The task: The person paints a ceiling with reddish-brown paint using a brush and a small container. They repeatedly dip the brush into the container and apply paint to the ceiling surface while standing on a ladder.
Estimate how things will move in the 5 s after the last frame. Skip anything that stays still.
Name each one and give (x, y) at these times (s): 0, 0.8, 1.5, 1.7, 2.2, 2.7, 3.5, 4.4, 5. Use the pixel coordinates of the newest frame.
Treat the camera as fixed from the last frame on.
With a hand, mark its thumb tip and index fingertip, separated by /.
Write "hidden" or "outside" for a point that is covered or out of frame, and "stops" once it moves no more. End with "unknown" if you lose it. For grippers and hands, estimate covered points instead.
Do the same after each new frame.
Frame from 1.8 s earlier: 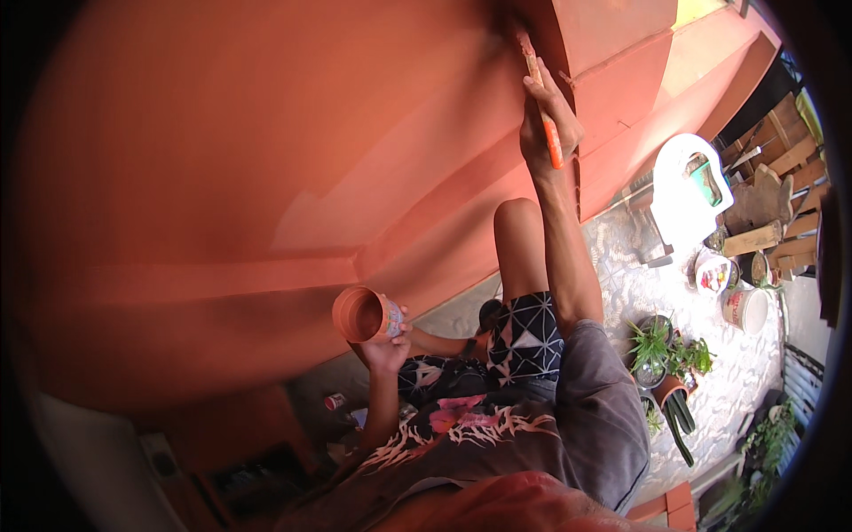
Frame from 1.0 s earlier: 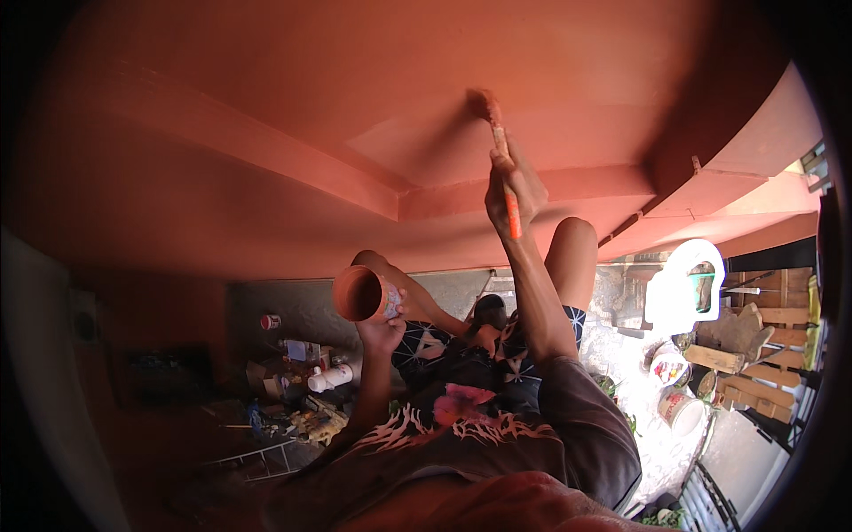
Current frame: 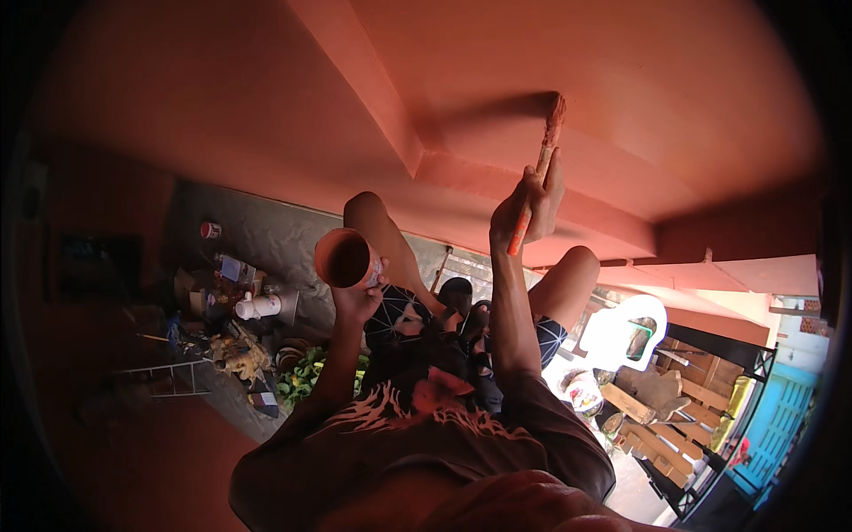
paintbrush with orange-tipped wooden handle: (543, 162) (470, 152) (441, 141) (565, 172) (508, 152) (651, 212) (683, 238) (698, 261) (580, 182)
small plastic paint cup: (347, 259) (347, 263) (338, 260) (341, 253) (349, 247) (345, 250) (381, 229) (365, 244) (357, 247)
left hand: (335, 261)/(366, 243) (334, 264)/(363, 245) (332, 257)/(360, 239) (338, 252)/(365, 234) (344, 244)/(375, 228) (343, 249)/(370, 232) (391, 228)/(422, 216) (377, 246)/(407, 229) (366, 245)/(398, 229)
right hand: (521, 166)/(522, 168) (462, 161)/(467, 164) (440, 150)/(449, 152) (553, 172)/(558, 173) (502, 164)/(504, 162) (643, 211)/(646, 210) (676, 231)/(681, 230) (697, 249)/(700, 248) (575, 191)/(582, 186)

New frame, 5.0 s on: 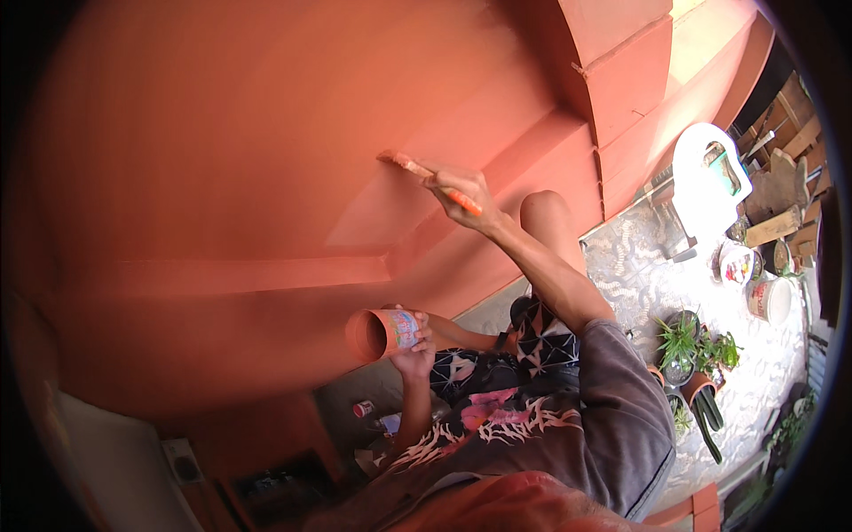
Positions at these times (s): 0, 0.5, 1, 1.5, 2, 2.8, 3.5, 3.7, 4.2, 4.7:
paintbrush with orange-tipped wooden handle: (427, 177) (444, 163) (479, 135) (378, 237) (483, 151) (428, 193) (483, 143) (460, 155) (435, 216) (448, 215)
small plastic paint cup: (382, 334) (390, 340) (397, 342) (396, 350) (410, 354) (412, 365) (395, 354) (394, 339) (426, 296) (452, 266)
left hand: (387, 328)/(397, 305) (393, 339)/(401, 315) (396, 340)/(402, 317) (394, 351)/(398, 326) (407, 356)/(408, 330) (408, 369)/(408, 343) (396, 350)/(399, 327) (395, 337)/(398, 314) (416, 300)/(434, 278) (431, 277)/(459, 254)
right hand: (435, 184)/(429, 178) (445, 176)/(444, 172) (475, 147)/(472, 146) (390, 245)/(383, 243) (479, 166)/(477, 159) (427, 203)/(424, 201) (475, 156)/(473, 155) (459, 170)/(455, 166) (432, 225)/(435, 222) (447, 214)/(452, 204)

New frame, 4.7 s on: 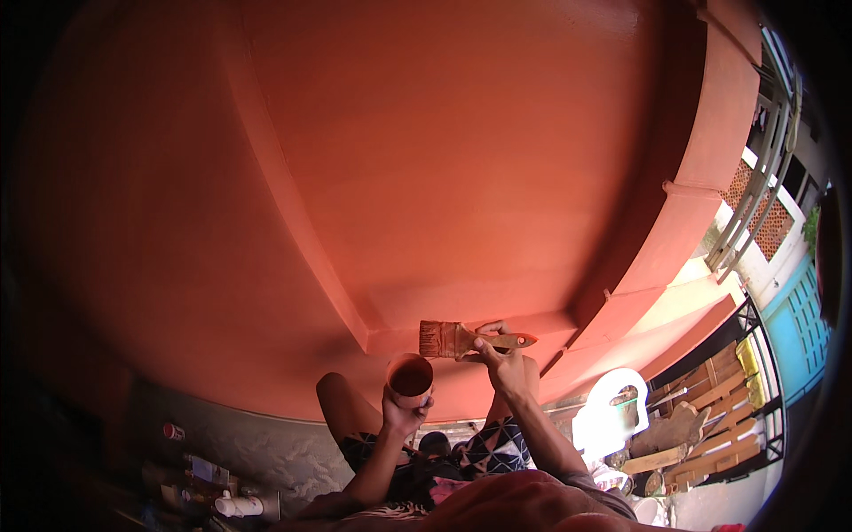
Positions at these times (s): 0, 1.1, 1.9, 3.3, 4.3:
paintbrush with orange-tipped wooden handle: (473, 340) (465, 366) (413, 395) (439, 383) (454, 388)
small plastic paint cup: (410, 380) (427, 384) (419, 398) (428, 395) (444, 400)
left hand: (386, 379)/(422, 374) (385, 369)/(418, 363) (381, 380)/(415, 369) (382, 381)/(424, 369) (403, 385)/(426, 374)
right hand: (477, 339)/(479, 335) (466, 367)/(469, 357) (415, 404)/(411, 395) (437, 380)/(442, 375) (455, 385)/(461, 378)

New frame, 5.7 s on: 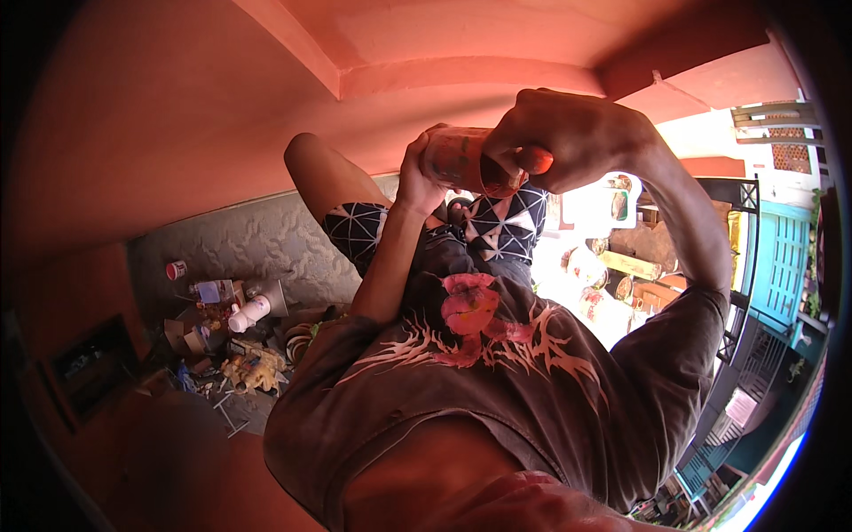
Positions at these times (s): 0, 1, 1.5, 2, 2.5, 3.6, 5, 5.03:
paintbrush with orange-tipped wooden handle: (514, 160) (508, 118) (523, 120) (519, 128) (550, 158) (456, 60) (350, 50) (363, 41)
small plastic paint cup: (469, 160) (452, 124) (440, 129) (430, 132) (454, 150) (353, 158) (302, 179) (301, 179)
left hand: (415, 134)/(448, 125) (409, 118)/(452, 114) (402, 122)/(447, 123) (395, 123)/(438, 123) (415, 126)/(452, 127) (325, 154)/(361, 135) (288, 174)/(318, 147) (287, 174)/(317, 147)
right hand: (541, 173)/(530, 167) (509, 130)/(504, 107) (564, 118)/(564, 119) (574, 124)/(546, 121) (601, 181)/(572, 152) (480, 96)/(463, 62) (365, 58)/(363, 39) (377, 53)/(374, 36)

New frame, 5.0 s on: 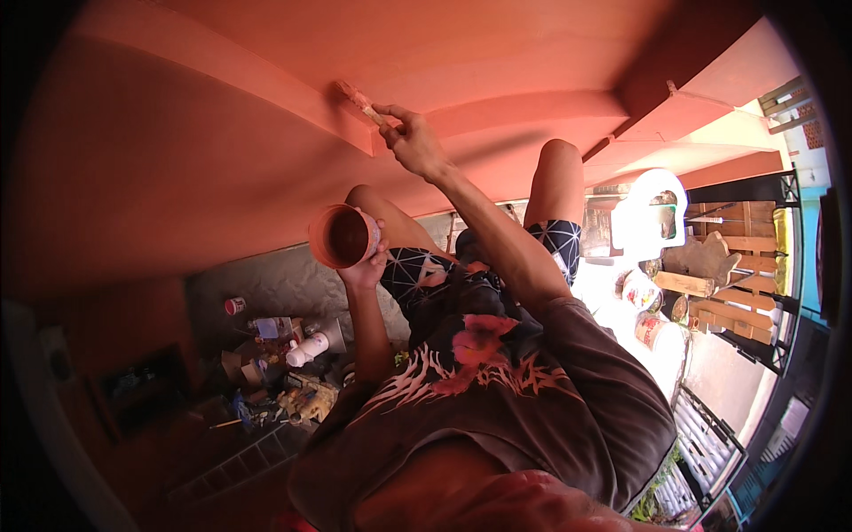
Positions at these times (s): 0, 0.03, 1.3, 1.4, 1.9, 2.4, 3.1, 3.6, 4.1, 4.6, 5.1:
paintbrush with orange-tipped wooden handle: (373, 114) (383, 104) (380, 114) (376, 103) (475, 81) (439, 71) (469, 79) (613, 78) (612, 82) (566, 77) (572, 68)
small plastic paint cup: (345, 237) (344, 236) (356, 237) (349, 240) (356, 234) (357, 226) (367, 206) (389, 195) (399, 184) stops
left hand: (331, 233)/(357, 206) (330, 233)/(356, 206) (337, 241)/(361, 215) (333, 238)/(358, 212) (342, 232)/(366, 209) (345, 223)/(372, 201) (361, 199)/(391, 181) (383, 184)/(416, 172) (403, 174)/(433, 161) (400, 178)/(429, 165) (406, 177)/(437, 166)
right hand: (388, 121)/(384, 101) (398, 115)/(393, 97) (394, 127)/(386, 110) (385, 117)/(378, 102) (470, 102)/(473, 88) (452, 88)/(444, 76) (484, 96)/(475, 79) (614, 91)/(616, 83) (615, 90)/(609, 78) (576, 92)/(574, 79) (587, 79)/(588, 69)

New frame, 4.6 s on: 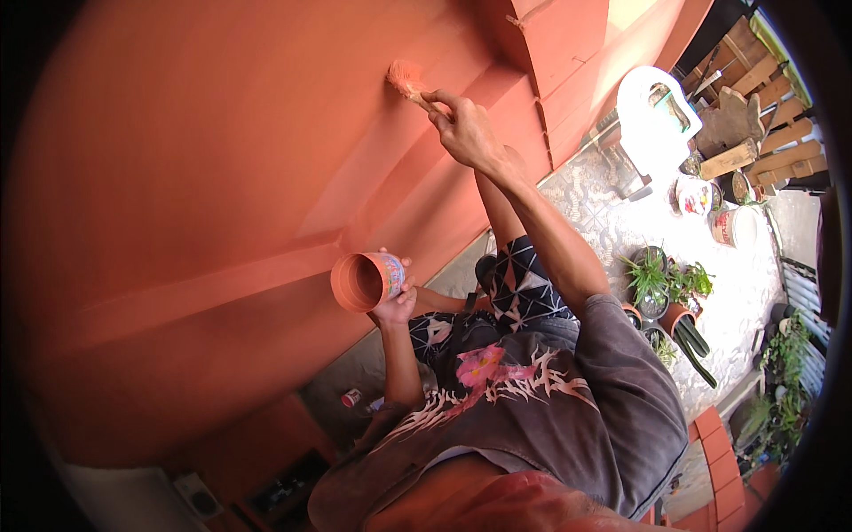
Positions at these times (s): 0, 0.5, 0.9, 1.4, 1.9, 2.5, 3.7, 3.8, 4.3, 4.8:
paintbrush with orange-tipped wooden handle: (422, 100) (415, 91) (425, 79) (414, 91) (365, 145) (466, 69) (337, 234) (334, 246) (427, 150) (344, 238)
small plastic paint cup: (367, 281) (371, 279) (369, 286) (359, 308) (360, 306) (364, 320) (368, 348) (369, 357) (375, 354) (367, 356)
left hand: (366, 271)/(382, 248) (369, 269)/(386, 246) (365, 278)/(381, 254) (356, 300)/(368, 273) (358, 300)/(368, 275) (361, 315)/(369, 288) (359, 347)/(363, 319) (359, 352)/(361, 323) (367, 356)/(367, 329) (357, 357)/(358, 327)
right hand: (439, 106)/(433, 92) (433, 89)/(432, 75) (424, 93)/(424, 80) (425, 104)/(416, 96) (374, 157)/(371, 138) (468, 83)/(466, 70) (350, 238)/(342, 225) (346, 248)/(337, 237) (419, 164)/(420, 152) (352, 239)/(345, 229)

